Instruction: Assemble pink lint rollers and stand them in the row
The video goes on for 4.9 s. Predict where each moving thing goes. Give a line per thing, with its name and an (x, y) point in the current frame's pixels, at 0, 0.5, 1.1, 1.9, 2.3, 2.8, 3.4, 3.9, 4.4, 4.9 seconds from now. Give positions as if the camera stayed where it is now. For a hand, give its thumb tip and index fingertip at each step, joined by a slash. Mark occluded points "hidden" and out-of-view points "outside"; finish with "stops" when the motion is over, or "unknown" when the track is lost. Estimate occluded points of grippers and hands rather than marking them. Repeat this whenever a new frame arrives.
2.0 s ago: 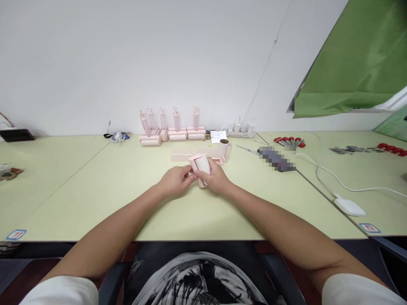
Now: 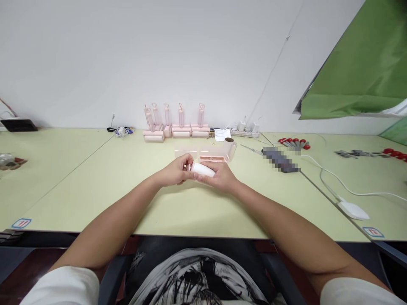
white adhesive roll: (203, 170) (212, 155) (208, 165) (208, 171) (208, 172) (207, 170) (209, 169) (207, 169) (216, 154) (212, 158)
pink roller frame without handle: (197, 178) (207, 182) (211, 190) (208, 188) stops
round pink end cap: hidden hidden (199, 163) (198, 170) (197, 171) (196, 169) (198, 167) (193, 168) (182, 161) (180, 165)
left hand: (201, 176)/(190, 166) (203, 175)/(193, 170) (202, 191)/(197, 188) (196, 171)/(198, 165) (196, 173)/(198, 170) (194, 173)/(197, 169) (198, 172)/(195, 168) (192, 172)/(199, 164) (182, 163)/(183, 159) (180, 166)/(179, 164)
right hand: (196, 176)/(195, 169) (206, 159)/(206, 158) (205, 173)/(201, 162) (205, 179)/(200, 169) (205, 180)/(199, 170) (204, 179)/(199, 168) (204, 177)/(199, 165) (203, 177)/(198, 167) (210, 159)/(211, 153) (206, 163)/(206, 157)

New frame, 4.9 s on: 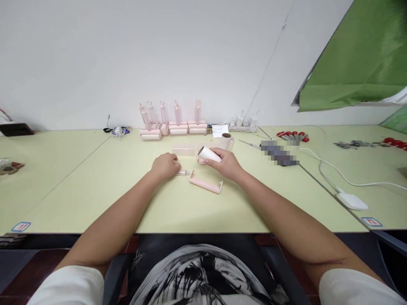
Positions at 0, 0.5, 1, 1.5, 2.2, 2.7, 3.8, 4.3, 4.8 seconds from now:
white adhesive roll: (210, 155) (205, 160) (196, 154) (196, 154) (194, 150) (160, 133) (165, 144) stops
pink roller frame without handle: (205, 185) (205, 185) (205, 185) (205, 185) (205, 185) (205, 185) (205, 185) (197, 172) (189, 153)
round pink end cap: hidden hidden (210, 159) (210, 158) (210, 153) (185, 162) stops
left hand: (178, 164)/(177, 162) (198, 160)/(193, 166) (187, 149)/(183, 156) (186, 149)/(184, 156) (184, 149)/(182, 155) (149, 132)/(150, 139) (165, 146)/(165, 137) (168, 145)/(168, 136) (180, 155)/(180, 161)
right hand: (204, 161)/(204, 154) (202, 163)/(200, 156) (208, 157)/(203, 150) (209, 157)/(203, 150) (208, 153)/(208, 147) (189, 164)/(186, 162) (201, 176)/(204, 176) (201, 176)/(204, 179) (202, 152)/(198, 155)

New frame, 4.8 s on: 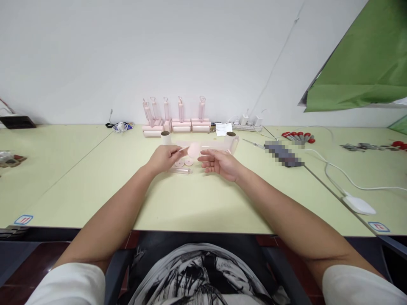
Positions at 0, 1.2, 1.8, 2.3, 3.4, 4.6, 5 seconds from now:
pink roller frame without handle: (193, 151) (186, 156) stops
clear pink roller handle: (180, 170) (180, 172) (181, 171) (185, 171) (213, 166) (200, 154) (177, 145)
left hand: (184, 152)/(183, 159) (181, 164)/(176, 153) (181, 158)/(175, 150) (180, 174)/(178, 173) (206, 183)/(200, 183) (166, 160)/(167, 154) (164, 157)/(164, 148)
right hand: (206, 150)/(201, 153) (189, 176)/(185, 165) (190, 175)/(186, 165) (192, 176)/(188, 169) (198, 170)/(201, 174) (199, 154)/(202, 154) (178, 141)/(181, 142)

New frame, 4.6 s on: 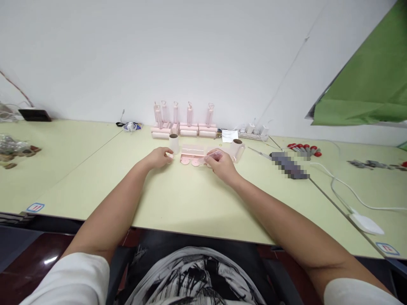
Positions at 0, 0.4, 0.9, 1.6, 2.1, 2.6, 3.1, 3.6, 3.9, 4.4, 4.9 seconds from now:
clear pink roller handle: (205, 158) (184, 147) (176, 151) (178, 150) stops
pink roller frame with handle: (189, 128) (189, 128) (189, 128) (189, 128) (189, 128) (189, 128) (189, 128) (189, 128) (190, 125) (189, 126) (220, 140)
translucent roller cover: (189, 133) (189, 133) (189, 133) (189, 133) (189, 133) (189, 133) (189, 133) (189, 133) (189, 131) (188, 130) (231, 143)
left hand: (172, 161)/(173, 156) (170, 158)/(170, 150) (171, 155)/(172, 149) (172, 157)/(171, 148) (170, 158)/(169, 151) (170, 159)/(168, 151) (163, 146)/(162, 144) (184, 115)/(186, 107) (194, 109)/(194, 103) (189, 105)/(190, 103) (185, 124)/(187, 123)
right hand: (205, 158)/(207, 158) (185, 144)/(188, 145) (178, 151)/(180, 150) (179, 149)/(181, 149) (198, 175)/(194, 171) (195, 182)/(191, 180) (195, 182)/(191, 180) (190, 184)/(186, 182) (189, 183)/(184, 181) (190, 183)/(186, 181) (218, 152)/(228, 137)

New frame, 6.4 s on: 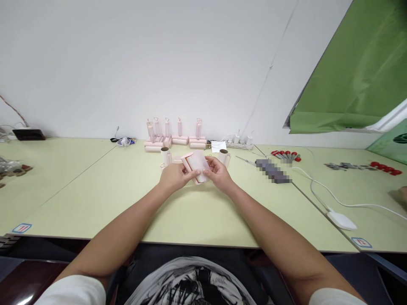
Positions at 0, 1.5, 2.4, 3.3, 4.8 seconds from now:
pink roller frame with handle: (188, 164) (175, 156) (189, 169) (194, 177) (198, 179)
white adhesive roll: (199, 165) (177, 151) (197, 167) (202, 171) (198, 170)
translucent roller cover: (201, 165) (195, 180) hidden hidden hidden
left hand: (198, 171)/(185, 178) (178, 155)/(174, 166) (194, 173)/(188, 176) (192, 168)/(190, 162) (196, 172)/(186, 170)
right hand: (203, 170)/(202, 158) (200, 183)/(196, 171) (207, 165)/(204, 160) (196, 179)/(196, 167) (200, 164)/(204, 169)

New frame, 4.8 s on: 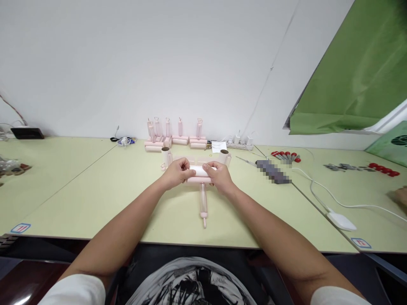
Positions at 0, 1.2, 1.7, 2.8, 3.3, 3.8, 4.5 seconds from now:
pink roller frame with handle: (199, 180) (201, 177) (204, 178) (196, 210) stops
white adhesive roll: (199, 170) (201, 167) (204, 163) (206, 168) (206, 170) (205, 171) (206, 165)
left hand: (196, 172)/(187, 170) (194, 167)/(191, 162) (197, 165)/(190, 165) (193, 179)/(189, 181) (193, 172)/(193, 170) (193, 174)/(192, 171) (193, 172)/(192, 166)
right hand: (201, 164)/(204, 169) (209, 161)/(205, 165) (211, 156)/(208, 160) (212, 159)/(209, 163) (212, 162)/(209, 165) (211, 162)/(209, 166) (211, 160)/(214, 156)

